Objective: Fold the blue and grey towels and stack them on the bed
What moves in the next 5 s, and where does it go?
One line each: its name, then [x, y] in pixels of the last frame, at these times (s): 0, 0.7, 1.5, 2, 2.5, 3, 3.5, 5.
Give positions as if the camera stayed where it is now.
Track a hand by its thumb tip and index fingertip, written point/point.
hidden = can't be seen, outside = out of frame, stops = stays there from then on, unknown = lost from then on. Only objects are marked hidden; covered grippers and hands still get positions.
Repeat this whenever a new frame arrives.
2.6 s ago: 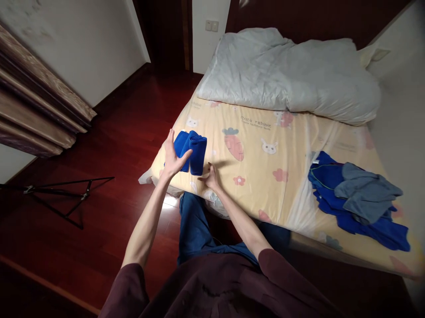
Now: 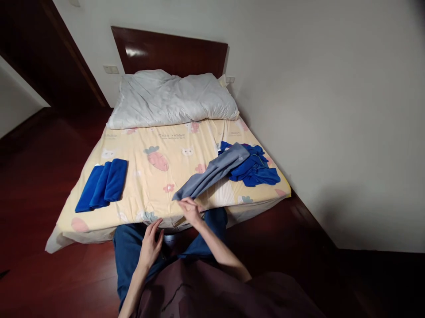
grey towel: [214, 171] [183, 201] [142, 242] [110, 252] [125, 251] [132, 261] [147, 240] [177, 167]
left hand: [163, 231]/[163, 220] [146, 248]/[151, 246] unknown
right hand: [181, 204]/[176, 204] [149, 251]/[149, 248] [198, 224]/[190, 216] [222, 213]/[215, 208] [230, 221]/[229, 223] [226, 255]/[230, 249] [237, 195]/[236, 193] [240, 141]/[240, 142]

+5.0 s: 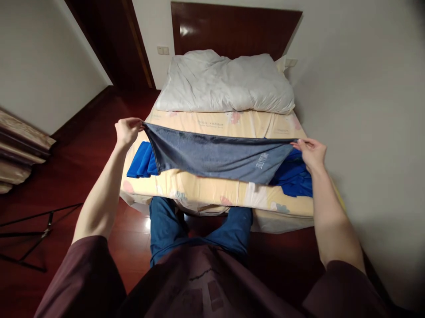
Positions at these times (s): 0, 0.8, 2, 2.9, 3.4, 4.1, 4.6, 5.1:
grey towel: [216, 155] [212, 171] stops
left hand: [142, 118]/[143, 123] [159, 182]/[160, 183] [193, 180]/[195, 173] [179, 173]/[174, 166] [176, 171]/[170, 165] [201, 167]/[200, 160] [185, 159]/[181, 153] [181, 153]/[182, 152]
right hand: [297, 140]/[298, 140] [265, 195]/[264, 197] [215, 181]/[215, 175] [242, 178]/[246, 172] [251, 179]/[255, 173] [211, 168]/[212, 162] [241, 163]/[244, 159] [244, 164]/[248, 161]

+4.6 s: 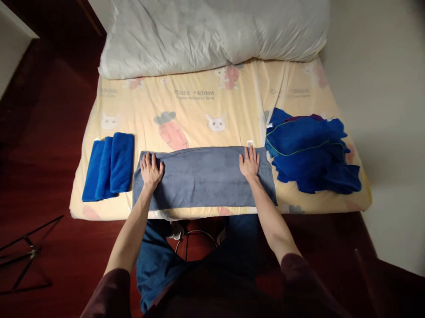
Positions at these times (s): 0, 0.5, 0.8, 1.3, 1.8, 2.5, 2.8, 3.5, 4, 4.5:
left hand: [162, 163]/[154, 153] [154, 154]/[157, 150] [149, 146]/[148, 149] [159, 156]/[157, 148] [163, 155]/[158, 145] [161, 152]/[153, 143] [156, 180]/[152, 168] [146, 241]/[139, 229] [177, 245]/[179, 234] [201, 214]/[203, 212]
right hand: [241, 156]/[245, 148] [245, 157]/[249, 150] [245, 157]/[250, 149] [246, 157]/[248, 148] [249, 145]/[249, 146] [249, 149]/[255, 142] [247, 180]/[250, 169] [263, 225]/[269, 213] [248, 237]/[252, 227] [249, 238]/[252, 228]

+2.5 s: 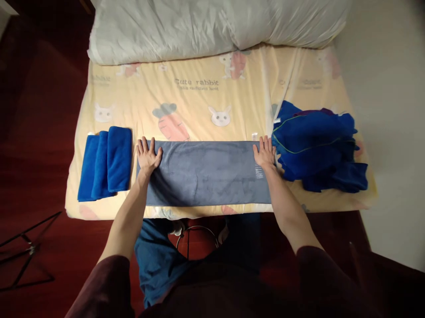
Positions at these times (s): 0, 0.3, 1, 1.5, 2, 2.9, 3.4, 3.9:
left hand: [161, 150]/[153, 139] [156, 179]/[152, 167] [147, 243]/[140, 230] [180, 248]/[182, 236] [205, 215]/[206, 213] [210, 208]/[211, 211] [210, 208]/[211, 211] [199, 223]/[200, 225]
right hand: [254, 146]/[260, 139] [252, 179]/[255, 168] [267, 226]/[273, 213] [252, 237]/[255, 227] [253, 238]/[255, 228] [207, 144]/[202, 141] [204, 142]/[203, 143] [209, 130]/[208, 129]

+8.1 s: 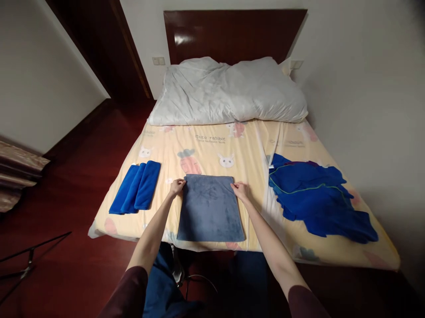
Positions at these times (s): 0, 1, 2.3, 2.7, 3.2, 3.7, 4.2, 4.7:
left hand: [185, 181]/[185, 182] [188, 176]/[188, 176] [206, 188]/[202, 178] [202, 204]/[200, 193] [192, 225]/[192, 212] [178, 238]/[183, 225] [182, 229]/[190, 220] [173, 243]/[184, 233]
right hand: [230, 184]/[231, 188] [231, 177]/[230, 179] [220, 186]/[224, 177] [217, 206]/[220, 196] [222, 227]/[224, 214] [244, 245]/[241, 229] [235, 232]/[228, 224] [245, 252]/[235, 240]

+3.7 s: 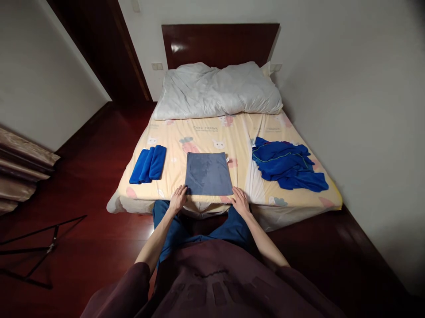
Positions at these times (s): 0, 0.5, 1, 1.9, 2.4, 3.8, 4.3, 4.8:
right hand: [234, 198]/[231, 188] [227, 191]/[222, 187] [235, 203]/[227, 196] [231, 191]/[233, 195] [232, 189]/[233, 189] [227, 193]/[221, 186] [232, 202]/[224, 192] [233, 200]/[230, 190]

